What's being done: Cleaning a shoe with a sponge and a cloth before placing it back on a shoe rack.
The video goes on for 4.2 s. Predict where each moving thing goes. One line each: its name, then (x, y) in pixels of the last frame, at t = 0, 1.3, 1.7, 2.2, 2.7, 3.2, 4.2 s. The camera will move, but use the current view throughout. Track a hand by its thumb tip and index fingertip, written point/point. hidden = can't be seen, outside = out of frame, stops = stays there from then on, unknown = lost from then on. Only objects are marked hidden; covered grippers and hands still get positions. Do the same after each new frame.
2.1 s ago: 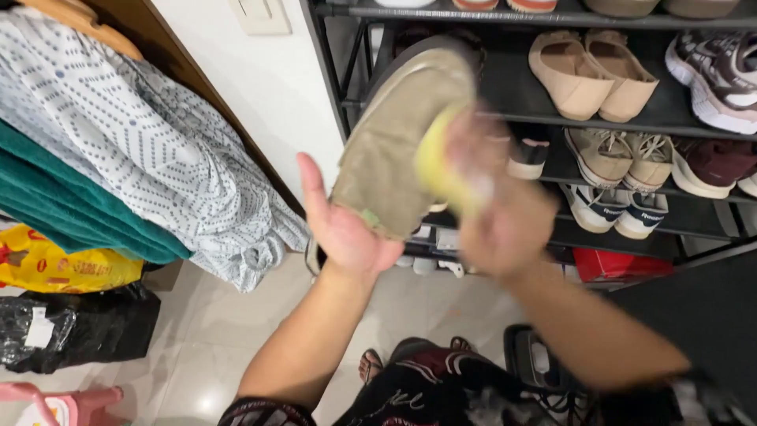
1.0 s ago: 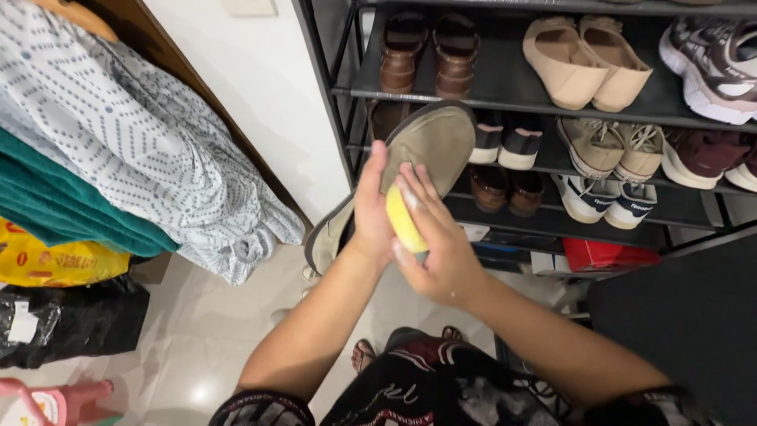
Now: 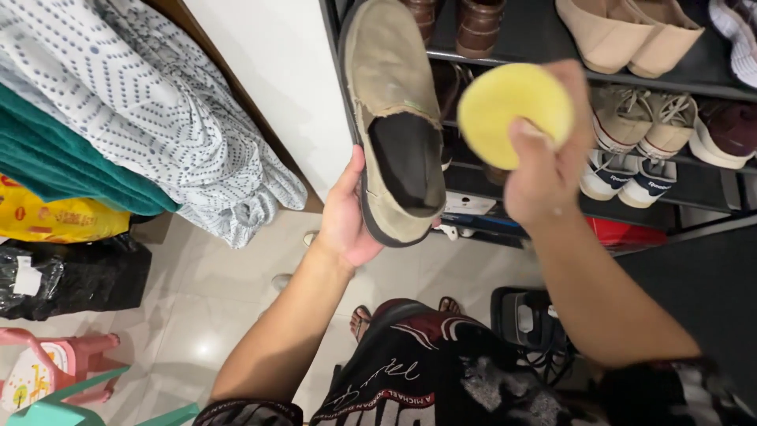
khaki canvas slip-on shoe: (393, 118) (409, 88) (447, 94) (433, 91) (388, 77) (400, 90) (422, 93)
round yellow sponge: (513, 115) (405, 143) (399, 139) (392, 135) (385, 131) (402, 157) hidden
left hand: (356, 147)/(418, 148) (369, 147)/(415, 142) (395, 158)/(426, 158) (385, 139)/(416, 138) (349, 128)/(397, 125) (354, 131)/(394, 121) (376, 158)/(392, 112)
right hand: (491, 119)/(497, 86) (424, 175)/(409, 158) (434, 160)/(426, 125) (418, 156)/(421, 143) (392, 161)/(393, 153) (409, 212)/(415, 210) (418, 227)/(405, 195)

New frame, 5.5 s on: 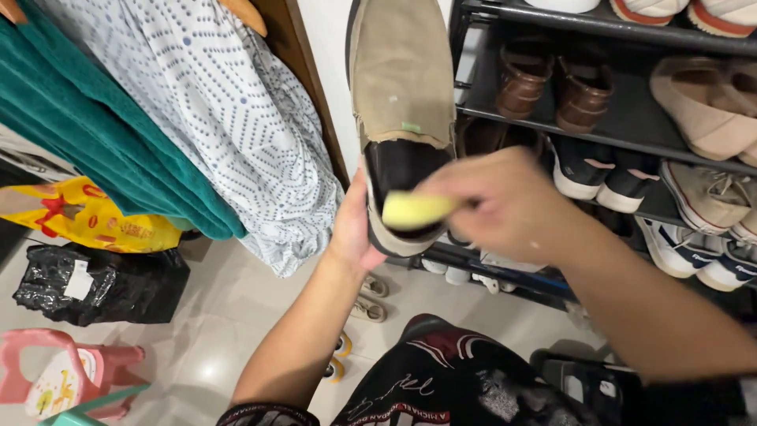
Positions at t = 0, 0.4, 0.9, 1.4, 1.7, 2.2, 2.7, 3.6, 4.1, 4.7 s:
khaki canvas slip-on shoe: (402, 118) (430, 116) (436, 124) (469, 139) (482, 169) (495, 233) (551, 284) (496, 243) (517, 252) (517, 252)
round yellow sponge: (416, 209) (439, 224) (403, 267) (429, 177) (690, 49) (569, 306) (572, 341) (513, 277) (604, 185) outside
left hand: (365, 161)/(408, 150) (379, 162)/(401, 140) (390, 156)/(425, 158) (402, 211)/(441, 207) (413, 201)/(455, 207) (470, 235)/(493, 246) (522, 279)/(539, 302) (435, 333)/(438, 334) (493, 277)/(496, 271) (486, 255)/(491, 252)
right hand: (441, 246)/(425, 239) (448, 236)/(438, 231) (431, 295)/(399, 275) (470, 190)/(462, 172) (681, 79)/(675, 46) (567, 303)/(556, 292) (548, 322)/(558, 325) (507, 253)/(507, 250) (617, 203)/(626, 178) (612, 30)/outside

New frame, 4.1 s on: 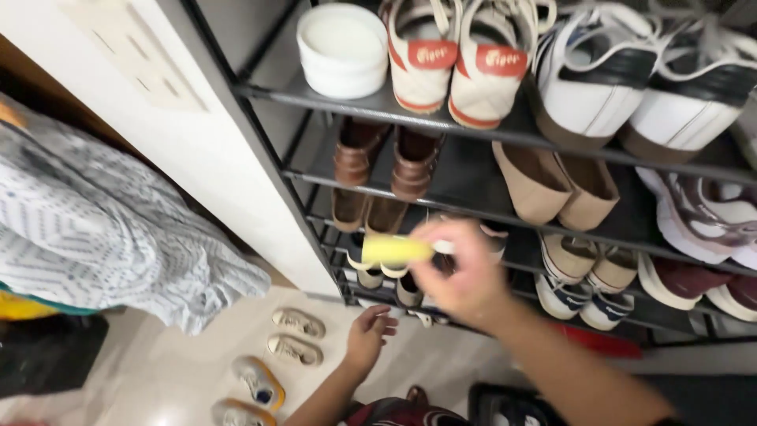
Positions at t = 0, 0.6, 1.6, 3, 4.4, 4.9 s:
khaki canvas slip-on shoe: (409, 288) (409, 288) (409, 288) (401, 267) (353, 271) (242, 289)
round yellow sponge: (395, 250) (306, 32) hidden hidden hidden (262, 38)
white wiping cloth: hidden hidden hidden (487, 367) (453, 309) (282, 205)
left hand: (382, 318)/(389, 310) (357, 302)/(367, 297) (503, 325)/(511, 329) (412, 291)/(417, 264) (357, 378)/(373, 350) (260, 311)/(254, 272)
right hand: (411, 266)/(411, 242) (356, 106)/(342, 74) outside (484, 366)/(483, 358) (418, 316)/(425, 289) (309, 216)/(295, 169)

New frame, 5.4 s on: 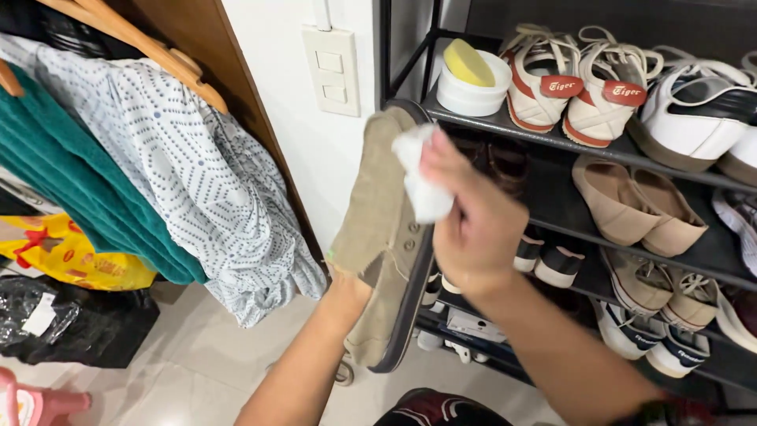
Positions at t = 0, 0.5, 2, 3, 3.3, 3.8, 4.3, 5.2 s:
khaki canvas slip-on shoe: (384, 237) (412, 230) (390, 203) (394, 236) (388, 225) (454, 238) (429, 233) (426, 302)
white wiping cloth: (422, 174) (501, 109) (451, 288) (425, 235) (418, 306) (506, 257) (461, 188) (431, 210)
left hand: (396, 245)/(400, 212) (427, 230)/(434, 200) (402, 196)/(404, 182) (406, 222)/(415, 221) (419, 216)/(415, 214) (452, 256)/(456, 238) (413, 228)/(431, 228) (398, 204)/(419, 202)
right hand: (444, 177)/(430, 158) (520, 141)/(509, 111) (442, 336)/(414, 290) (450, 256)/(441, 242) (442, 321)/(421, 308) (460, 251)/(485, 227) (454, 191)/(449, 178) (439, 222)/(441, 212)

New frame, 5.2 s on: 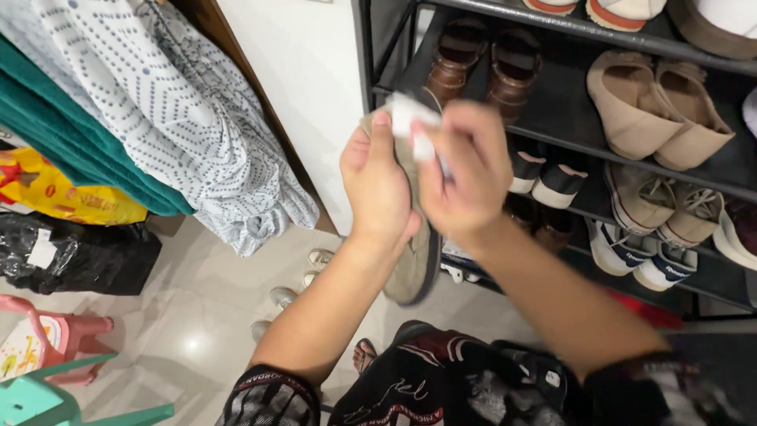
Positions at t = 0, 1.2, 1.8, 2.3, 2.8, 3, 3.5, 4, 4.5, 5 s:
khaki canvas slip-on shoe: (414, 231) (413, 222) (404, 208) (400, 234) (404, 209) (426, 178) (422, 205) (382, 245) (433, 193) (446, 177)
white wiping cloth: (413, 123) (523, 145) (574, 119) (506, 137) (572, 122) (603, 121) (535, 120) (426, 185) (556, 138) (539, 112)
left hand: (376, 118)/(401, 115) (466, 257)/(464, 212) (433, 208)/(442, 177) (444, 232)/(445, 202) (439, 239)/(436, 193) (436, 230)/(434, 187) (445, 258)/(449, 206) (459, 275)/(462, 236) (391, 255)/(415, 185) (383, 233)/(429, 176)
right hand: (424, 138)/(424, 124) (526, 157)/(512, 146) (575, 115)/(582, 118) (494, 143)/(487, 146) (567, 125)/(583, 92) (584, 120)/(615, 102) (555, 129)/(565, 109) (439, 212)/(433, 207) (552, 151)/(546, 142) (534, 133)/(536, 123)

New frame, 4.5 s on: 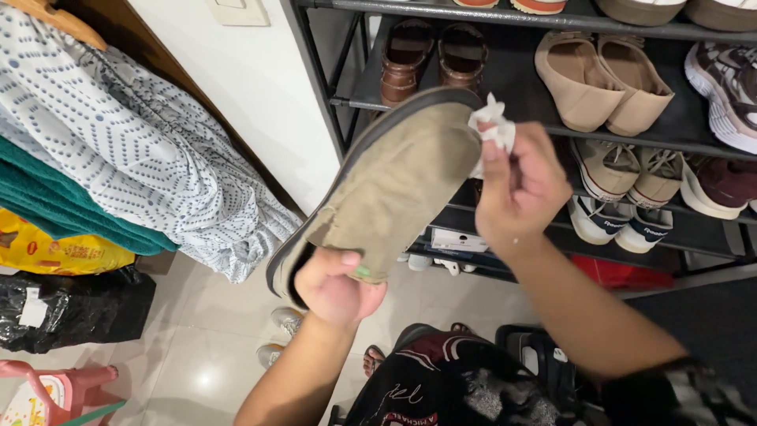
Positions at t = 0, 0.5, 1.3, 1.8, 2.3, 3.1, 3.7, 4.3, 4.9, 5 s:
khaki canvas slip-on shoe: (384, 195) (396, 178) (390, 168) (347, 123) (350, 100) (374, 161) (368, 144) (365, 146) (350, 204) (359, 214)
white wiping cloth: (492, 128) (468, 106) (439, 41) (408, 251) (393, 175) (423, 73) (344, 244) (433, 185) (540, 72) (469, 101)
left hand: (349, 260)/(368, 189) (341, 240)/(381, 179) (319, 198)/(367, 151) (267, 155)/(316, 105) (278, 140)/(317, 89) (305, 182)/(375, 132) (284, 192)/(350, 189) (263, 175)/(357, 129) (415, 245)/(399, 189) (428, 244)/(414, 197)
right hand: (490, 141)/(484, 133) (467, 126)/(466, 116) (449, 62)/(458, 66) (414, 238)/(420, 235) (390, 204)/(388, 204) (442, 100)/(442, 66) (378, 239)/(341, 210) (451, 227)/(419, 190) (553, 96)/(548, 63) (490, 108)/(484, 87)

